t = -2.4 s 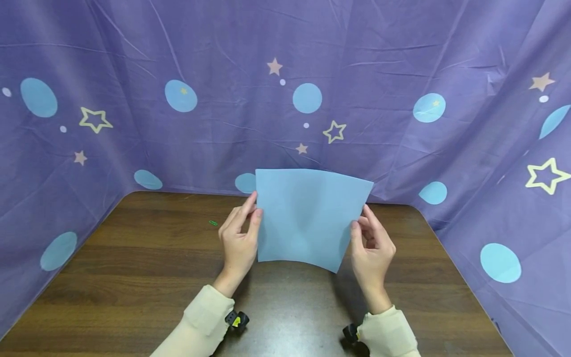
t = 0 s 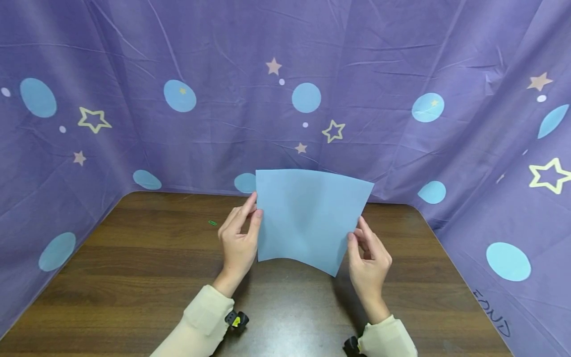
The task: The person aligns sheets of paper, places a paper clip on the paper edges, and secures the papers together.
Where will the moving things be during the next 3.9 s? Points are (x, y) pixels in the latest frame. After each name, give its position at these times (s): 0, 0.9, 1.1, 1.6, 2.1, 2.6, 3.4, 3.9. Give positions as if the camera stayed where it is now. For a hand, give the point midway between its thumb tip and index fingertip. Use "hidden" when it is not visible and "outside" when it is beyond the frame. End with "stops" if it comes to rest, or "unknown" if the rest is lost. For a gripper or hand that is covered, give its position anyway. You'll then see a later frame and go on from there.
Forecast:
stack of light blue paper sheets: (304, 220) (304, 218) (305, 218) (305, 223) (304, 227) (301, 230) (298, 239) (298, 239)
right hand: (349, 227) (347, 227) (346, 225) (346, 223) (344, 224) (341, 224) (335, 227) (333, 225)

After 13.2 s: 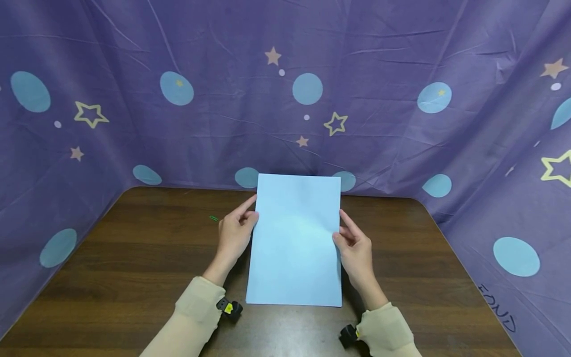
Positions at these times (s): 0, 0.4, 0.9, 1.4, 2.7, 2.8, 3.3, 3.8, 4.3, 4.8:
stack of light blue paper sheets: (297, 236) (297, 235) (299, 227) (302, 210) (302, 213) (302, 213) (303, 213) (303, 213) (302, 221) (301, 230)
left hand: (250, 203) (250, 202) (250, 194) (248, 192) (248, 197) (248, 196) (248, 196) (250, 195) (251, 190) (252, 197)
right hand: (330, 222) (331, 221) (335, 214) (344, 208) (345, 212) (345, 212) (346, 213) (344, 212) (342, 210) (337, 215)

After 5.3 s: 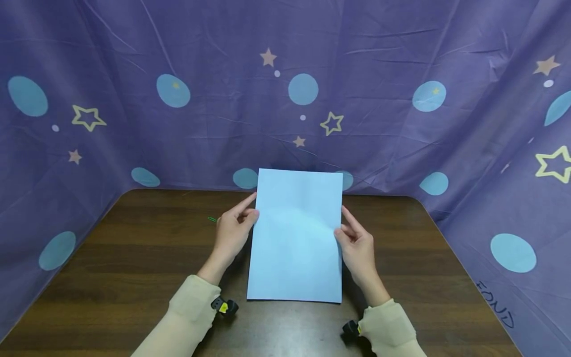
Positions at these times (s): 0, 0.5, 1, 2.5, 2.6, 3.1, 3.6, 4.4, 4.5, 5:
green paper clip: (212, 219) (212, 219) (212, 219) (212, 219) (212, 219) (213, 219) (213, 218) (216, 212) stops
left hand: (250, 202) (250, 204) (247, 205) (206, 215) (206, 216) (206, 218) (205, 219) (208, 211) stops

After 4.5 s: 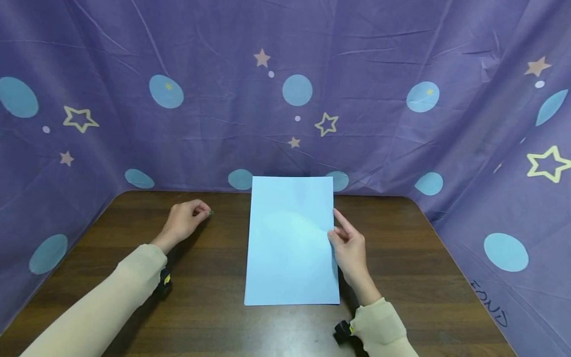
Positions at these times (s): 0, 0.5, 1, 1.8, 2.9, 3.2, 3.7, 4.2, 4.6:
green paper clip: (210, 212) (210, 209) (217, 205) (229, 199) (244, 191) (246, 189) stops
left hand: (202, 211) (202, 209) (209, 205) (221, 198) (233, 188) (235, 188) stops

